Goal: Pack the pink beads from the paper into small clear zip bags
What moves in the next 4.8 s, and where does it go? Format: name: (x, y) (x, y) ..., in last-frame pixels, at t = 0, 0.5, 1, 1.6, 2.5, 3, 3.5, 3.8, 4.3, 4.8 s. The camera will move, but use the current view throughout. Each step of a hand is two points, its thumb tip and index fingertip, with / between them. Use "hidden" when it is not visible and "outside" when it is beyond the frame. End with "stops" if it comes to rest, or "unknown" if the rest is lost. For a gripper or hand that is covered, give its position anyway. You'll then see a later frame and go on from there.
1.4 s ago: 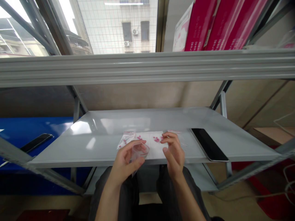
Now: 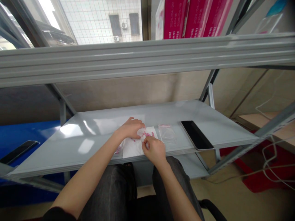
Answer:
small clear zip bag: (140, 133) (137, 130) (140, 133) (134, 147) (141, 172) (139, 196) (138, 191) (142, 190) (145, 190) (139, 182)
left hand: (140, 137)/(144, 130) (138, 133)/(141, 125) (139, 136)/(142, 129) (140, 147)/(137, 134) (139, 169)/(141, 173) (138, 184)/(138, 194) (136, 183)/(137, 191) (138, 184)/(140, 190) (140, 181)/(142, 188) (133, 174)/(135, 181)
right hand: (146, 143)/(146, 145) (146, 142)/(146, 144) (147, 141)/(147, 144) (150, 152)/(154, 140) (146, 173)/(149, 178) (145, 185)/(142, 187) (144, 183)/(142, 188) (149, 181)/(147, 187) (156, 174)/(152, 182) (152, 169)/(148, 176)

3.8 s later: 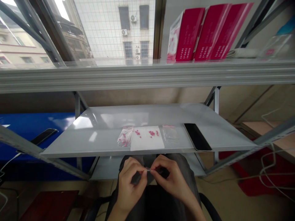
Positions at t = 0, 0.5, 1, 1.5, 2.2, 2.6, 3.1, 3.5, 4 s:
small clear zip bag: (149, 175) (151, 176) (147, 169) (146, 158) (150, 133) (149, 118) (151, 120) (148, 123) (148, 123)
left hand: (145, 171)/(147, 175) (146, 169)/(148, 174) (142, 163)/(143, 168) (140, 156)/(144, 157) (144, 136)/(144, 129) (146, 117)/(145, 113) (148, 117)/(148, 114) (143, 117)/(143, 112) (124, 138)/(125, 138)
right hand: (153, 170)/(152, 174) (159, 166)/(156, 171) (156, 162)/(153, 166) (156, 160)/(152, 161) (158, 137)/(158, 132) (153, 115)/(154, 116) (154, 117)/(155, 115) (153, 118)/(155, 117) (132, 144)/(126, 136)

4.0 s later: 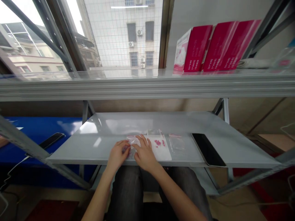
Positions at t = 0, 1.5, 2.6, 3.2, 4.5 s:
small clear zip bag: (129, 145) (152, 172) (154, 181) (151, 180) (140, 144)
left hand: (128, 147)/(130, 146) (154, 176)/(153, 186) (159, 195)/(156, 167) (159, 191)/(155, 171) (146, 149)/(147, 138)
right hand: (137, 154)/(131, 145) (145, 186)/(152, 189) (161, 185)/(163, 190) (163, 177)/(160, 177) (160, 167)/(154, 165)

